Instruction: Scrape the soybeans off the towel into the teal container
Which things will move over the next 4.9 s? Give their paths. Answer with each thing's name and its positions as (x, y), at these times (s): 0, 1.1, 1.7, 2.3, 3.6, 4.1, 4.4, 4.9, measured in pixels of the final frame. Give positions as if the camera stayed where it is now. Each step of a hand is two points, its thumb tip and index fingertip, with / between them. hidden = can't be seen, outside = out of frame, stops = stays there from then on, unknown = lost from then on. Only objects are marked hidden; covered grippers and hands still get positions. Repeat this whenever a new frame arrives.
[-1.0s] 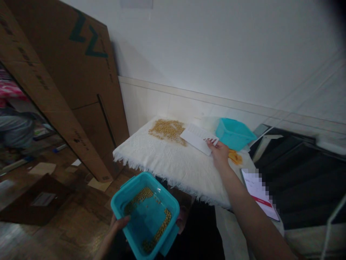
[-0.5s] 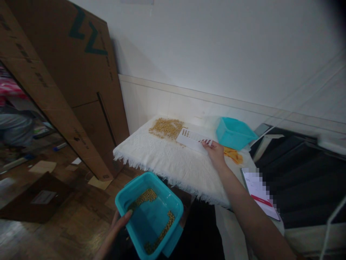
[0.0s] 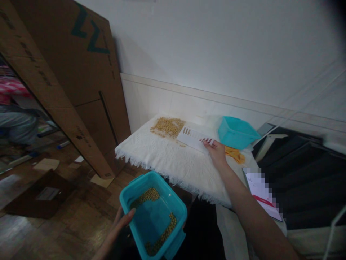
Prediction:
teal plastic container with latches: (154, 214) (155, 215) (154, 215) (155, 216) (155, 217) (161, 212) (163, 205) (162, 202)
white slotted plastic scraper: (195, 139) (194, 141) (195, 141) (194, 141) (191, 145) (191, 152) (188, 161) (187, 162)
left hand: (135, 206)/(129, 199) (135, 206)/(128, 198) (134, 206)/(127, 198) (133, 206)/(127, 199) (133, 206)/(127, 200) (143, 200)/(135, 195) (148, 194)/(139, 188) (149, 193)/(141, 186)
right hand: (202, 141)/(201, 141) (202, 142)/(202, 141) (204, 141)/(204, 141) (202, 143)/(202, 142) (200, 146)/(199, 144) (197, 155)/(195, 152) (195, 165)/(191, 161) (194, 172)/(190, 166)

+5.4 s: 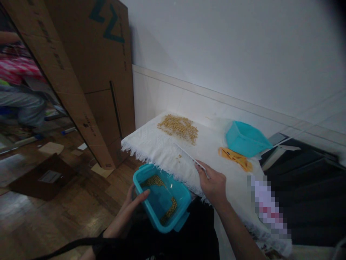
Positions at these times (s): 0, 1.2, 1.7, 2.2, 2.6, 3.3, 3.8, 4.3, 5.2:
teal plastic container with latches: (162, 197) (160, 194) (155, 204) (151, 197) (151, 203) stops
white slotted plastic scraper: (191, 159) (191, 176) (209, 166) (224, 142) (208, 144) (206, 139) (205, 140) (204, 142) (203, 144)
left hand: (150, 185)/(140, 180) (145, 186)/(143, 178) (141, 199)/(137, 191) (140, 194)/(131, 189) (138, 196)/(128, 192) (140, 195)/(131, 189) stops
right hand: (198, 167)/(193, 161) (205, 183)/(200, 179) (218, 174)/(219, 171) (230, 149)/(232, 147) (217, 148)/(216, 148) (215, 143)/(215, 143) (213, 144)/(212, 144) (213, 146)/(212, 145) (212, 147)/(212, 147)

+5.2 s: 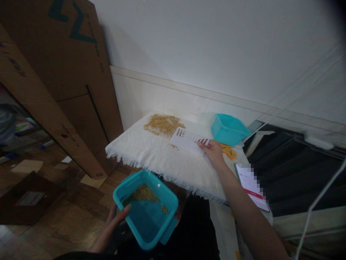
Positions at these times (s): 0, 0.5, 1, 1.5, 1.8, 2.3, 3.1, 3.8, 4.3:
teal plastic container with latches: (146, 209) (146, 209) (147, 208) (147, 208) (147, 209) (148, 209) (152, 200) (155, 198) hidden
white slotted plastic scraper: (189, 141) (189, 141) (191, 142) (193, 143) (192, 144) (191, 145) (188, 151) (186, 158) (175, 175)
left hand: (132, 201)/(122, 197) (132, 201)/(123, 197) (132, 201)/(123, 196) (132, 200)/(124, 196) (133, 201)/(122, 197) (133, 201)/(124, 196) (140, 196)/(128, 192) (143, 193)/(131, 188) unknown
right hand: (198, 143)/(198, 142) (197, 143)/(197, 143) (199, 143)/(199, 143) (202, 144)/(202, 142) (201, 145)/(201, 143) (200, 145)/(200, 144) (194, 155)/(193, 155) (193, 166)/(189, 163) (186, 181)/(177, 177)

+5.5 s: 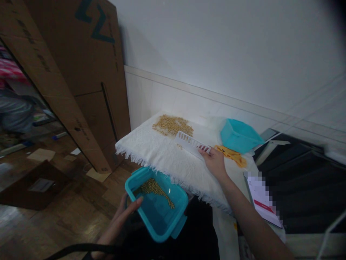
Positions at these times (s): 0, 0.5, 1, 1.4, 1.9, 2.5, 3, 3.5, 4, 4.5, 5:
white slotted plastic scraper: (192, 145) (191, 148) (190, 150) (191, 152) (188, 152) (184, 162) (174, 182) (195, 167) (201, 146) (188, 140) (180, 141)
right hand: (200, 149)/(199, 152) (199, 153)/(197, 155) (199, 153)/(197, 154) (198, 155)/(197, 155) (197, 156)/(194, 156) (194, 168)/(188, 165) (195, 192)/(182, 183) (207, 175)/(202, 173) (208, 152)/(207, 156) (192, 149)/(190, 148) (184, 151)/(181, 147)

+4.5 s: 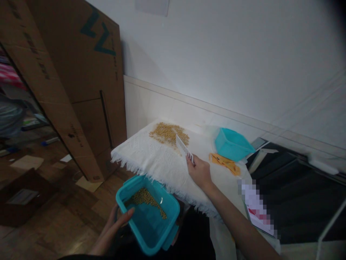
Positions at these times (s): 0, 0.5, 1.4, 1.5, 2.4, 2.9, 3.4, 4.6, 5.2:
white slotted plastic scraper: (184, 149) (176, 149) (169, 147) (175, 145) (182, 153) (167, 138) (167, 145) stops
right hand: (188, 157)/(186, 156) (180, 159)/(178, 155) (175, 155)/(173, 153) (180, 153)/(178, 154) (190, 155)/(190, 156) (173, 139)/(173, 139) (174, 145)/(174, 144) (174, 147)/(175, 147) (174, 148)/(174, 150)

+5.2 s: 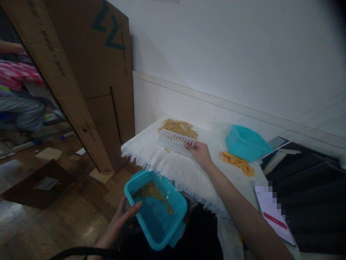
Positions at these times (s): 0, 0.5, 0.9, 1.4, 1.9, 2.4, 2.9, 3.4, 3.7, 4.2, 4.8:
teal plastic container with latches: (156, 209) (156, 209) (156, 208) (153, 203) (152, 201) (152, 201) (154, 201) (156, 203) (157, 203) (157, 205) (156, 207)
white slotted plastic scraper: (176, 142) (176, 143) (174, 145) (175, 157) (168, 182) (205, 156) (203, 168) (199, 171) (192, 185) (197, 164) (181, 134)
right hand: (183, 145)/(183, 147) (183, 145)/(183, 147) (182, 148)/(182, 149) (183, 161)/(181, 160) (186, 190)/(176, 186) (213, 160)/(212, 161) (213, 176)/(209, 173) (209, 182)/(204, 179) (203, 194)/(195, 190) (208, 167)/(206, 167) (187, 134)/(188, 135)

